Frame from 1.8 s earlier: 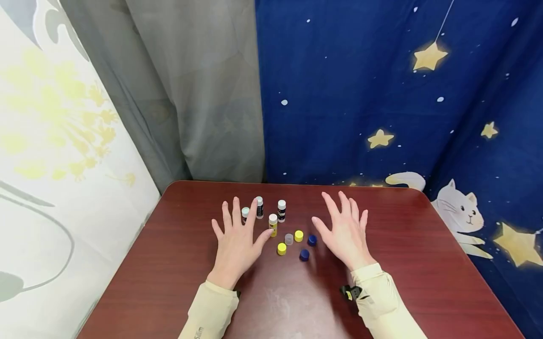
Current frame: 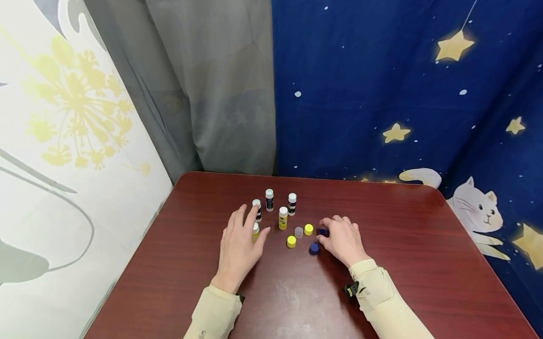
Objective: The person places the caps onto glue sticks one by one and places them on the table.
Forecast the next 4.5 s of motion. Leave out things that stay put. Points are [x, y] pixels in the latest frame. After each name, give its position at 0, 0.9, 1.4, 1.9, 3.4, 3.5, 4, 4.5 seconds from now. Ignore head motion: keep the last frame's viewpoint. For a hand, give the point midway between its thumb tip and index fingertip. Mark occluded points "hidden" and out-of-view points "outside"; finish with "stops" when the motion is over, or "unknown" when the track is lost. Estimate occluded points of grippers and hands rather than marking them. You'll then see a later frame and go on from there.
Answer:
dark blue cap: [322, 233] [323, 234] [322, 235] [322, 235] [322, 236] [322, 236] [325, 232] [327, 222]
left hand: [258, 218] [251, 212] [245, 201] [245, 194] [253, 209] stops
right hand: [314, 232] [315, 235] [315, 236] [315, 236] [316, 237] [315, 237] [318, 231] [321, 222]

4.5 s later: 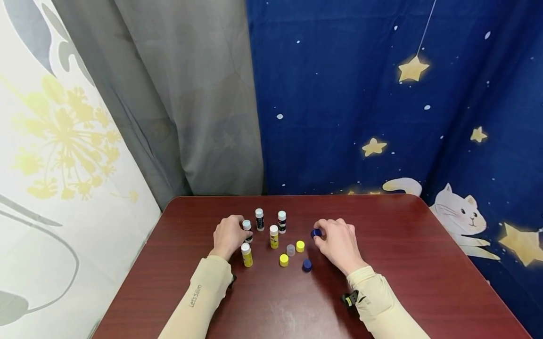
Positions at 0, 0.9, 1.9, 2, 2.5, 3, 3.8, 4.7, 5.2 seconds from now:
dark blue glue stick: [248, 230] [247, 213] [263, 216] [266, 216] [274, 222] [279, 220] [283, 222] [288, 226] [291, 228]
dark blue cap: [316, 234] [315, 224] [318, 222] [317, 222] [318, 221] [314, 217] [312, 218] [306, 224] [306, 226]
left hand: [244, 229] [243, 216] [258, 216] [260, 216] [267, 219] [271, 221] [276, 222] [279, 225] [283, 226]
right hand: [311, 235] [311, 225] [313, 224] [312, 223] [313, 221] [310, 218] [309, 219] [304, 226] [303, 227]

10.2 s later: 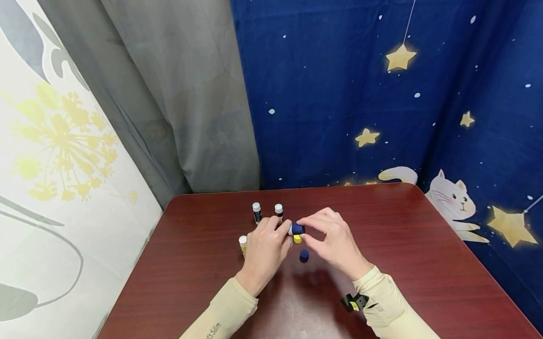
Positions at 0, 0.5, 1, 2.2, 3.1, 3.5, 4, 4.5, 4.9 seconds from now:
dark blue glue stick: [289, 231] [290, 232] [289, 233] [289, 233] [289, 236] [287, 236] [293, 240] stops
dark blue cap: [298, 229] [298, 230] [296, 231] [297, 231] [300, 234] [298, 233] [304, 237] stops
left hand: [285, 229] [285, 230] [285, 231] [285, 232] [286, 234] [281, 235] [287, 240] stops
right hand: [295, 230] [294, 231] [293, 232] [293, 233] [296, 234] [294, 234] [300, 238] stops

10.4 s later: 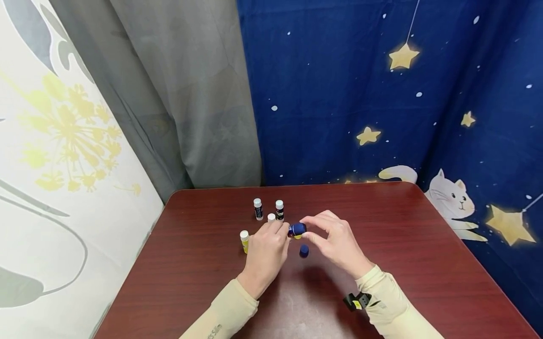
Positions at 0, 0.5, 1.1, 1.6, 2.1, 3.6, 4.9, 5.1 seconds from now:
dark blue glue stick: [291, 231] [292, 230] [300, 232] [302, 232] [309, 225] [371, 214] [381, 229] [380, 229]
dark blue cap: [300, 228] [302, 227] [311, 227] [314, 226] [323, 217] [381, 205] [386, 220] [386, 219]
left hand: [285, 231] [288, 232] [295, 233] [295, 233] [300, 239] [296, 243] stops
right hand: [297, 229] [296, 228] [296, 234] [298, 233] [309, 223] [371, 211] [379, 225] [379, 226]

